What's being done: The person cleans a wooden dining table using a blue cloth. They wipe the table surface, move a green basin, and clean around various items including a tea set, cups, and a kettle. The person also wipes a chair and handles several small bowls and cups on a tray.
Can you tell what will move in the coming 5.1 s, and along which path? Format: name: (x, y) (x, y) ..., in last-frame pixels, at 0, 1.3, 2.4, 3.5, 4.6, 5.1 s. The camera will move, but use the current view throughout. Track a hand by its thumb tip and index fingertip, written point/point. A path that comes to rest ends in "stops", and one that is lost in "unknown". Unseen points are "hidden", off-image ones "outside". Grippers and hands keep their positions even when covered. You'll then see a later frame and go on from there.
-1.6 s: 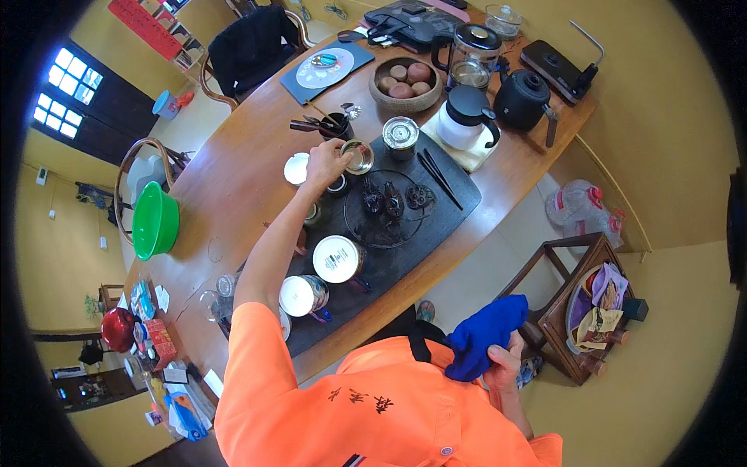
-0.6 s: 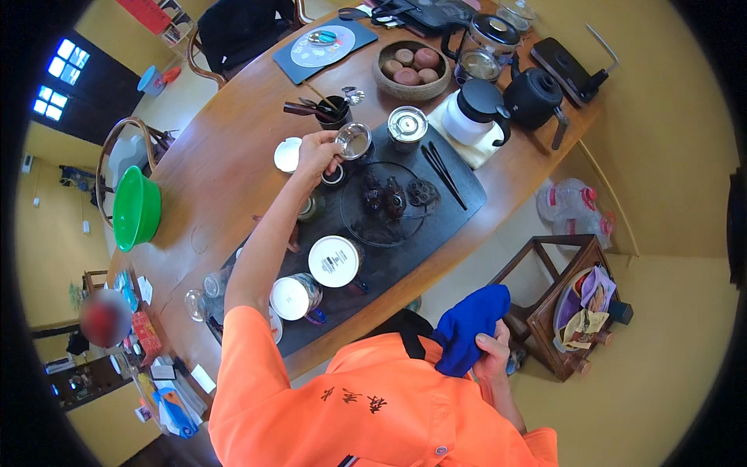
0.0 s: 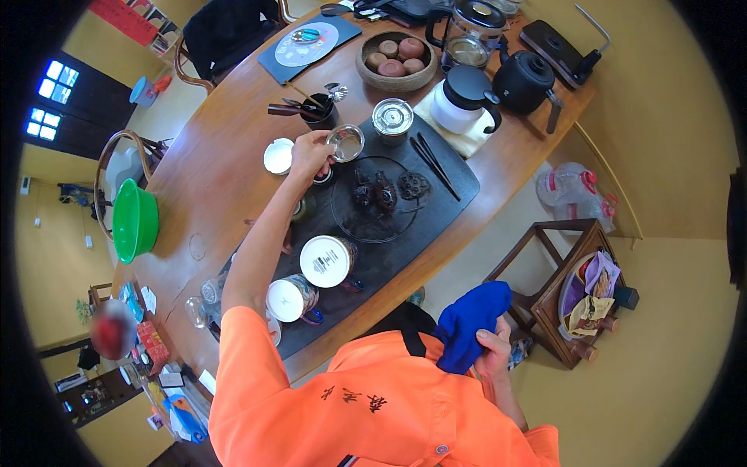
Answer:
blue cloth: (472, 322) (508, 158) (554, 100) (543, 176) (551, 100) (552, 100)
glass kettle with black lid: (472, 35) (472, 35) (472, 35) (472, 35) (431, 65) (441, 46)
left hand: (332, 148)/(336, 136) (450, 220)/(453, 206) (541, 149)/(535, 135) (548, 122)/(542, 116) (410, 39)/(413, 33) (431, 30)/(430, 28)
right hand: (480, 333)/(478, 300) (488, 185)/(488, 160) (535, 103)/(534, 86) (556, 142)/(546, 149) (543, 112)/(537, 91) (544, 110)/(538, 91)

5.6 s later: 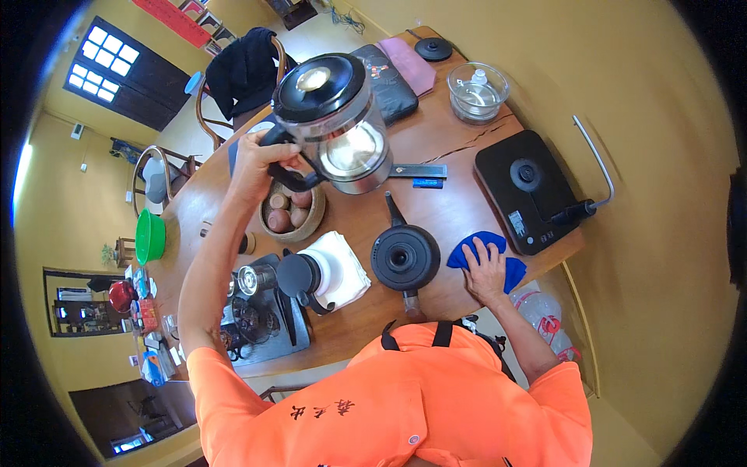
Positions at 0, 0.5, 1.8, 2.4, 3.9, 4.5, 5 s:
blue cloth: (486, 259) (505, 270) (503, 260) (486, 281) (471, 293) stops
glass kettle with black lid: (335, 123) (465, 183) (469, 210) (463, 218) stops
black gooseneck kettle: (405, 257) (405, 257) (405, 257) (405, 257) (393, 233) stops
white thermos jug with black lid: (303, 274) (303, 274) (303, 274) (303, 274) (351, 259) stops
folded white towel: (334, 270) (334, 270) (334, 270) (334, 270) (359, 269) stops
left hand: (296, 148)/(293, 148) (455, 210)/(449, 216) (500, 245)/(489, 249) (358, 324)/(346, 315) (383, 283)/(339, 279) (393, 273)/(344, 271) (392, 281)/(340, 272)
right hand: (467, 268)/(466, 246) (515, 247)/(510, 236) (507, 233)/(505, 222) (496, 257)/(508, 230) (432, 269)/(437, 266) (441, 260)/(447, 257) (438, 265)/(444, 260)

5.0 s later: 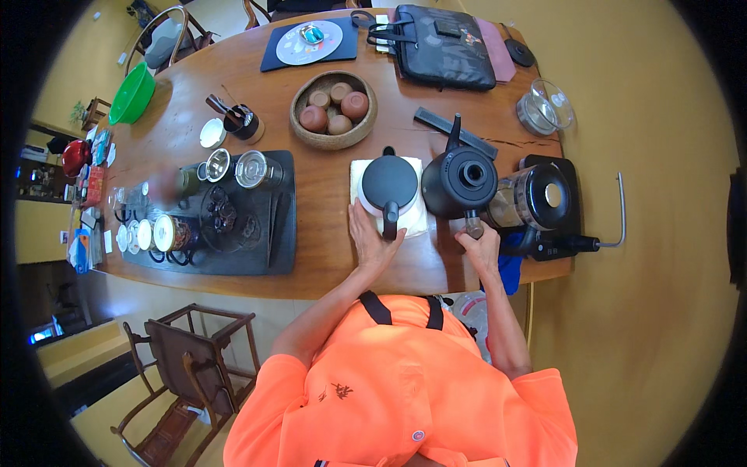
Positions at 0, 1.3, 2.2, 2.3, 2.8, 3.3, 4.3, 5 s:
blue cloth: (508, 272) (508, 272) (508, 272) (508, 272) (508, 272) (508, 272) (508, 272) (481, 269)
glass kettle with black lid: (532, 198) (547, 202) (417, 255) (377, 248) (380, 241) (350, 202) (318, 186) (315, 191)
black gooseneck kettle: (460, 183) (480, 183) stops
white thermos jug with black lid: (388, 187) (387, 185) (411, 177) stops
folded white towel: (389, 202) (394, 203) (404, 199) stops
left hand: (403, 231)/(355, 201) (390, 236)/(349, 190) (366, 246)/(354, 223) (348, 260)/(339, 240) (341, 241)/(314, 220) (335, 285)/(321, 266) (321, 281)/(319, 266) (331, 222)/(332, 234)
right hand: (460, 234)/(464, 231) (544, 238)/(537, 257) (483, 333)/(481, 340) (438, 324)/(445, 331) (422, 307)/(428, 320) (371, 259)/(375, 273) (330, 241)/(334, 239) (466, 278)/(478, 256)

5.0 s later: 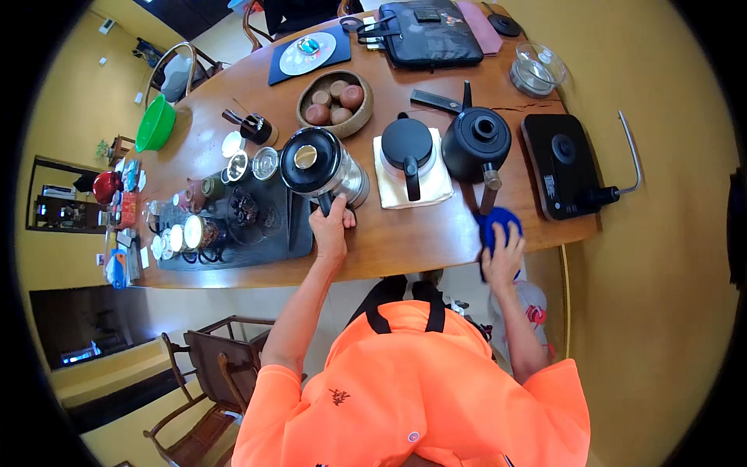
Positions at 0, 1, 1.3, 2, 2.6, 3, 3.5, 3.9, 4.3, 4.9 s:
blue cloth: (500, 233) (343, 181) (360, 237) (496, 242) (506, 235) (520, 218) (518, 222) (520, 222) stops
glass kettle with black lid: (323, 170) (218, 195) (264, 168) (333, 172) stops
black gooseneck kettle: (476, 144) (476, 144) (476, 144) (476, 144) (476, 144) (476, 144) (476, 144) (485, 147) (493, 148) (494, 157)
left hand: (342, 197)/(344, 209) (209, 275)/(210, 305) (252, 239)/(248, 272) (343, 213)/(340, 233) (336, 207)/(333, 224) (332, 210)/(332, 214) (486, 210)/(475, 196) (502, 198)/(494, 187) (506, 200)/(499, 189) (507, 211)/(501, 200)
right hand: (489, 249)/(496, 224) (327, 207)/(320, 188) (354, 260)/(344, 246) (486, 262)/(488, 240) (495, 244)/(501, 222) (506, 221)/(515, 200) (506, 223)/(515, 203) (504, 223)/(512, 203) (512, 222)/(515, 201) (510, 222)/(516, 200)

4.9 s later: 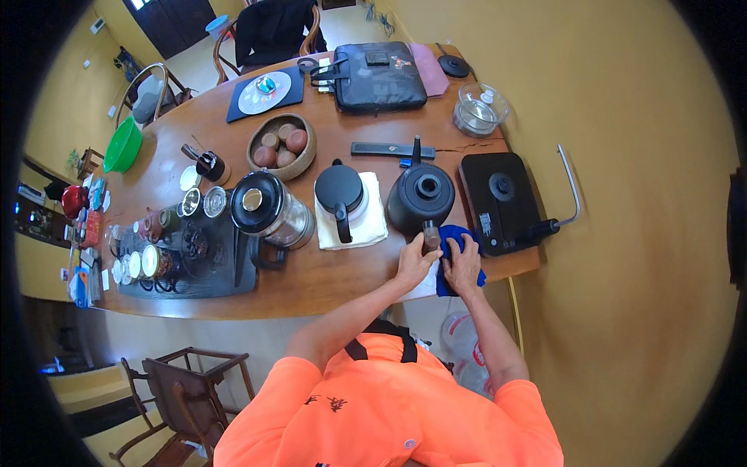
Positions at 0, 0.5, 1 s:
right hand: (446, 259)/(450, 238) (446, 260)/(450, 239) (456, 198)/(461, 185)

